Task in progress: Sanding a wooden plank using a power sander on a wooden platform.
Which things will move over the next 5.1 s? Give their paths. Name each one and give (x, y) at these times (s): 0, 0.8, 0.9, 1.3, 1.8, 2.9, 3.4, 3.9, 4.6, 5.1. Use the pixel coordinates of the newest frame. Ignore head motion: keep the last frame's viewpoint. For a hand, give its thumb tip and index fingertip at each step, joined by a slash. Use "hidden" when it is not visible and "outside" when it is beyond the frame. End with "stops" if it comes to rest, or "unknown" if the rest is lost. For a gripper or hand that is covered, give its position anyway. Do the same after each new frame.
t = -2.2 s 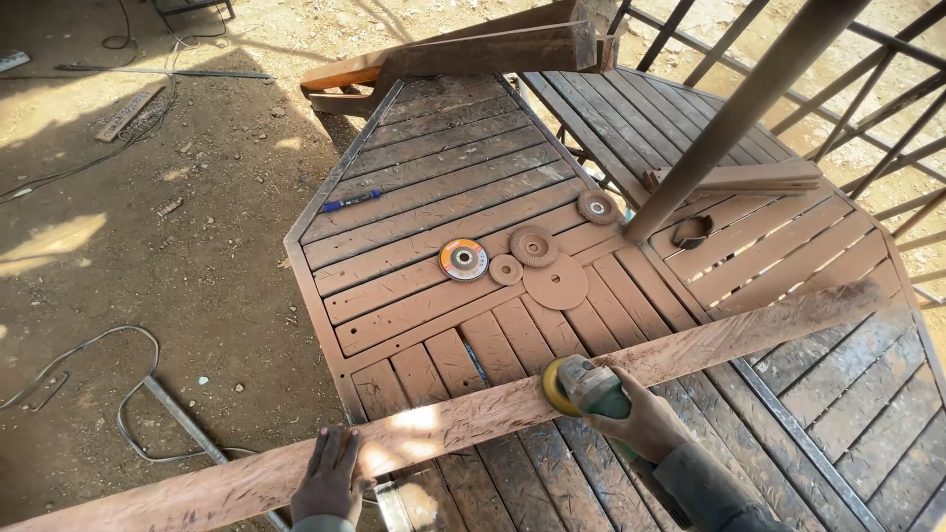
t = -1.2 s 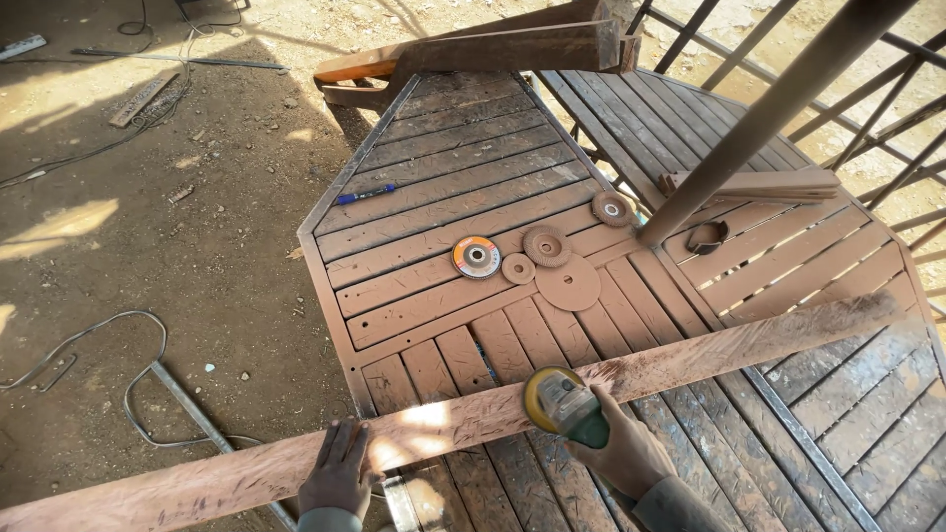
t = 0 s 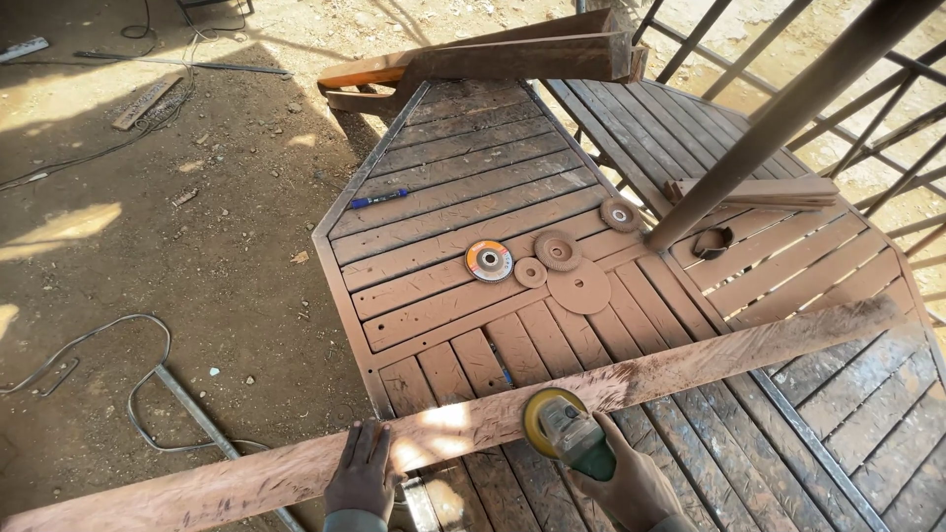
green power sander with yellow disc: (571, 433) (604, 435) (609, 435) (595, 439) (579, 434) (561, 441) (530, 449) (531, 447) (511, 454) (515, 449)
right hand: (575, 475)/(595, 411) (596, 469)/(636, 424) (600, 468)/(638, 422) (589, 476)/(621, 421) (573, 474)/(607, 420) (551, 480)/(593, 424) (526, 494)/(559, 424) (526, 494)/(556, 426) (508, 501)/(535, 432) (510, 497)/(541, 426)

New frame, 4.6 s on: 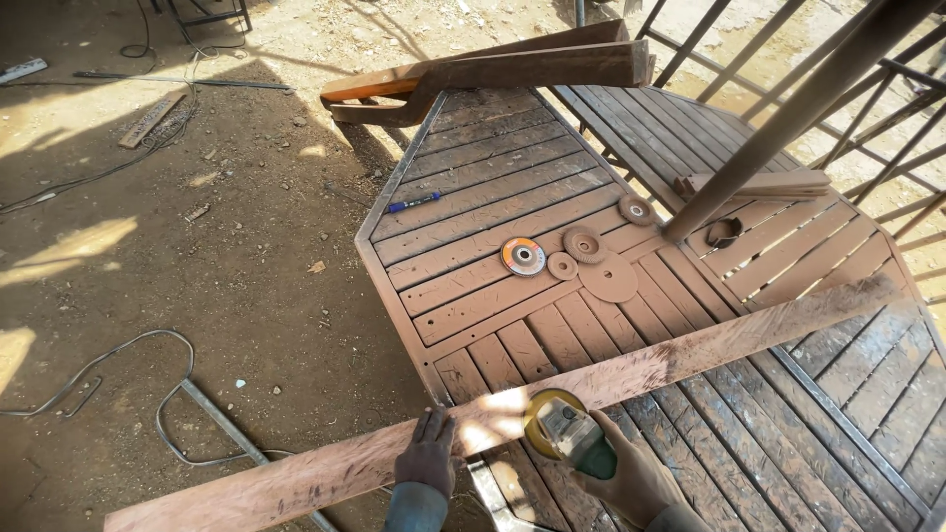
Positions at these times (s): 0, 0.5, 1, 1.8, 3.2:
green power sander with yellow disc: (571, 433) (574, 428) (556, 430) (568, 404) (590, 398)
right hand: (574, 476)/(590, 412) (576, 472)/(596, 406) (561, 473)/(575, 404) (571, 443)/(590, 382) (590, 436)/(613, 377)

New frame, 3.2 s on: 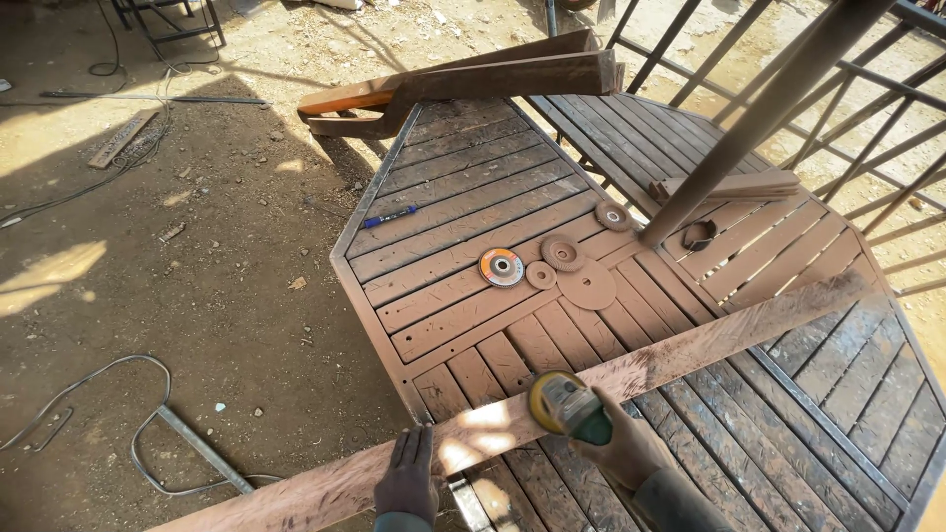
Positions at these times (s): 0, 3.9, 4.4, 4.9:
green power sander with yellow disc: (572, 408) hidden hidden (890, 402)
long wooden plank: (517, 421) (542, 406) (582, 381) (576, 382)
left hand: (438, 479)/(428, 425) (518, 448)/(496, 389) (512, 434)/(511, 388) (559, 442)/(545, 396)

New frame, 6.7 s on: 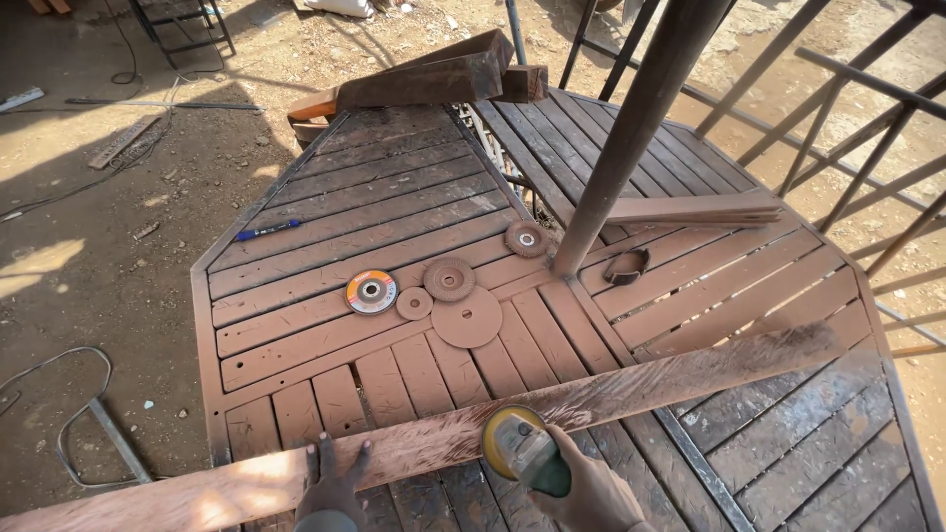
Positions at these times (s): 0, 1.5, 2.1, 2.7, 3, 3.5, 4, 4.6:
green power sander with yellow disc: (526, 451) (558, 443) (541, 443) (525, 435) (553, 421) stops
long wooden plank: (451, 439) (472, 433) (481, 432) stops
left hand: (356, 503)/(365, 441) (384, 508)/(386, 453) (396, 500)/(379, 448) (378, 487)/(380, 452) (387, 459)/(343, 436) (363, 501)/(379, 462) stops
right hand: (531, 496)/(549, 423) (549, 481)/(589, 424) (538, 485)/(566, 417) (520, 472)/(548, 408) (544, 460)/(575, 401) (547, 454)/(581, 393) (556, 453)/(587, 395) (549, 453)/(585, 398)

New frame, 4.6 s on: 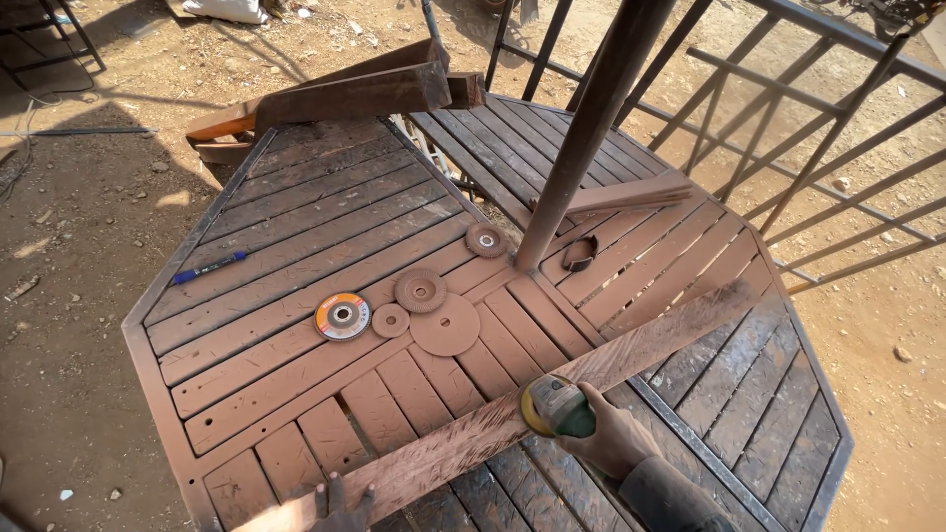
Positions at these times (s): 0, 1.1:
green power sander with yellow disc: (559, 406) (525, 440)
left hand: outside/(372, 490) (372, 500)/(357, 472)
right hand: (558, 440)/(578, 383) (528, 481)/(542, 413)

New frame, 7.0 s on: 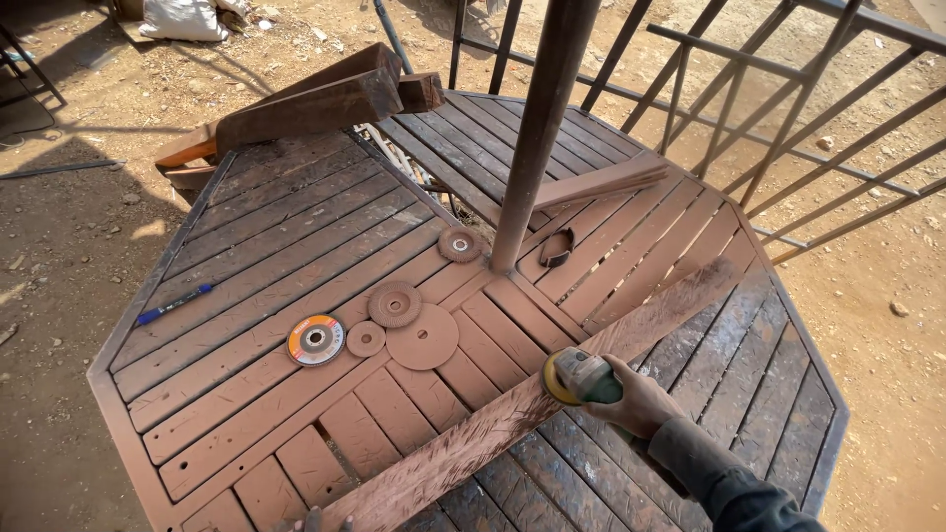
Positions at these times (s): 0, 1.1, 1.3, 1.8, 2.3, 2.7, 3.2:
green power sander with yellow disc: (585, 378) (498, 440) (532, 422) (504, 442) (504, 446) (506, 444) (517, 444)
right hand: (585, 407)/(599, 358) (507, 483)/(514, 407) (537, 460)/(549, 395) (510, 483)/(519, 408) (509, 485)/(519, 407) (511, 480)/(519, 409) (521, 482)/(529, 408)

